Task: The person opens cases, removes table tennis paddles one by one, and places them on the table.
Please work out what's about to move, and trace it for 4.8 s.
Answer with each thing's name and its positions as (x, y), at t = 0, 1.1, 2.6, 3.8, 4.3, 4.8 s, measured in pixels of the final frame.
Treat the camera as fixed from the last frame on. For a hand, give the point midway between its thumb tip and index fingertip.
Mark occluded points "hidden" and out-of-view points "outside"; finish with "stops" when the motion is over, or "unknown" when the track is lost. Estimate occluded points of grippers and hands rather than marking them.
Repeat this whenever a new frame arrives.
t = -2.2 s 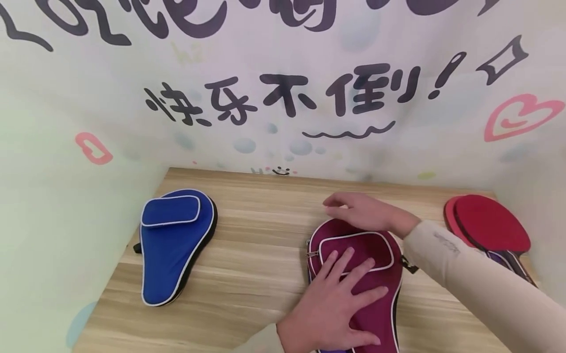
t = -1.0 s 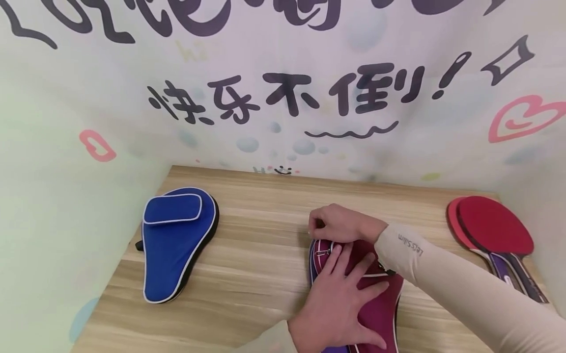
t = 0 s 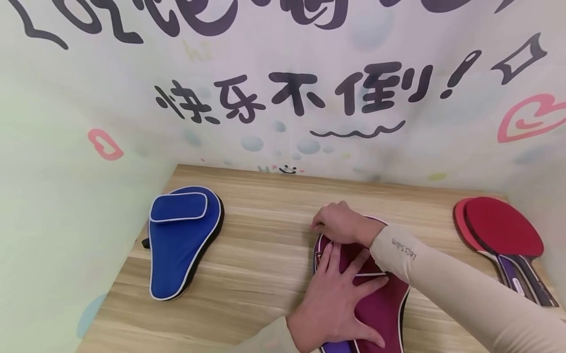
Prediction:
maroon paddle case: (366, 284) (364, 266) (358, 234) hidden (357, 233) (350, 237)
left hand: (384, 311) (382, 286) unknown
right hand: (314, 229) (387, 210) (375, 320) (394, 230) (391, 223) (384, 231)

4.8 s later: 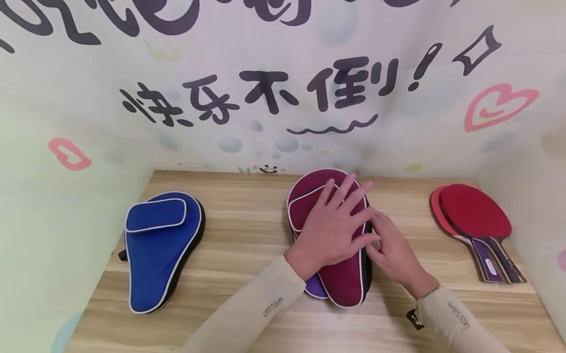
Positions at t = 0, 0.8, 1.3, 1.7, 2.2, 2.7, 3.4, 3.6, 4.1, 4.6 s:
maroon paddle case: (331, 232) (310, 248) (302, 252) (300, 252) hidden hidden hidden hidden hidden hidden
red table tennis paddle: hidden (332, 217) (332, 217) (332, 217) (332, 217) (332, 218) (335, 219) (336, 219) (392, 198) (486, 204)
left hand: (372, 223) (282, 239) (267, 234) (287, 236) unknown
right hand: (363, 224) (357, 227) (357, 227) (356, 227) (349, 245) (348, 253) (356, 250) (359, 250) (411, 236) (497, 236)

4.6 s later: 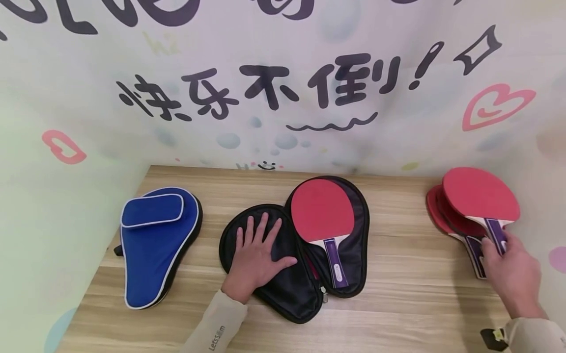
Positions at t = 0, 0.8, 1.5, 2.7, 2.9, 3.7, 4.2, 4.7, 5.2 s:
red table tennis paddle: (483, 203) (473, 214) (465, 217) (465, 217) (465, 217) (465, 217) (465, 217) (465, 217) hidden
red table tennis paddle: (324, 219) (324, 219) (324, 219) (324, 221) (322, 222) (475, 197) (475, 207) (473, 210) (469, 212)
right hand: (492, 235) (485, 243) (366, 242) (348, 251) (348, 251) (489, 234) (491, 240) (488, 242) (472, 248)

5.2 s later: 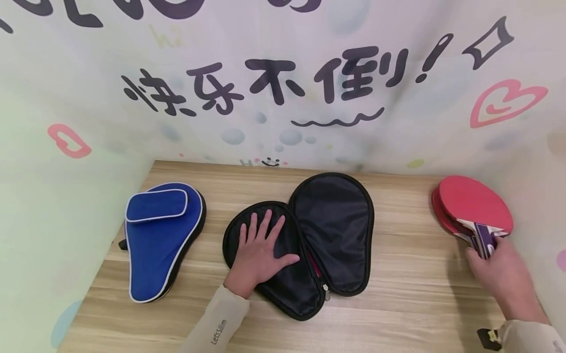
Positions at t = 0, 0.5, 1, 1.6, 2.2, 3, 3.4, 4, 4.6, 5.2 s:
maroon paddle case: hidden hidden hidden (302, 246) (303, 248) (330, 237) (337, 236) (337, 236) (329, 232) (294, 225)
right hand: (479, 247) (471, 225) (383, 191) (365, 201) (367, 202) (369, 203) (371, 206) (370, 206) (357, 208) (319, 205)

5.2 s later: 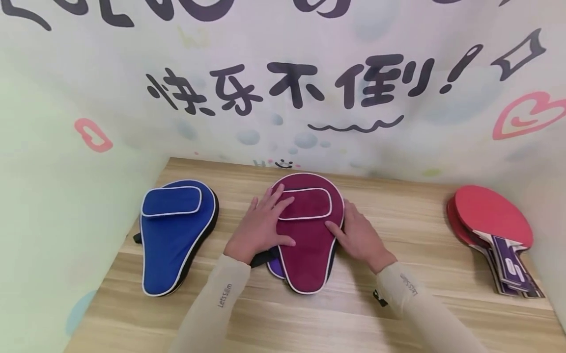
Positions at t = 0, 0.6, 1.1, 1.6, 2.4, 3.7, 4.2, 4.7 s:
maroon paddle case: (306, 228) (282, 223) (287, 223) stops
blue paddle case: (176, 232) (176, 232) (176, 232) (175, 231) (175, 231) (263, 197) (355, 234) (372, 265)
left hand: (293, 218) (275, 212) (210, 192) (166, 211) (165, 218) (267, 204) (358, 249) (380, 280)
right hand: (332, 209) (313, 202) (257, 197) (215, 213) (203, 220) (297, 190) (388, 235) (404, 264)

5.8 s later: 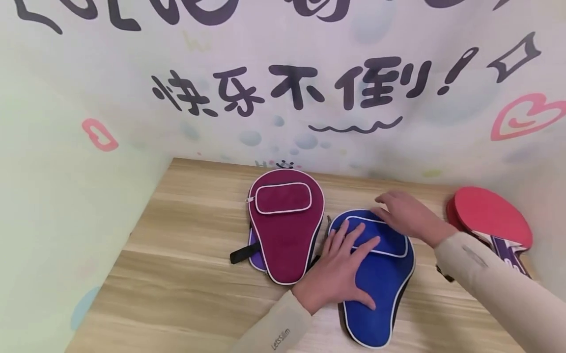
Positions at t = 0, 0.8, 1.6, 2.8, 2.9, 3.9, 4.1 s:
right hand: (373, 206) (328, 216) (327, 210) (375, 209) (381, 211) (409, 288) (398, 316)

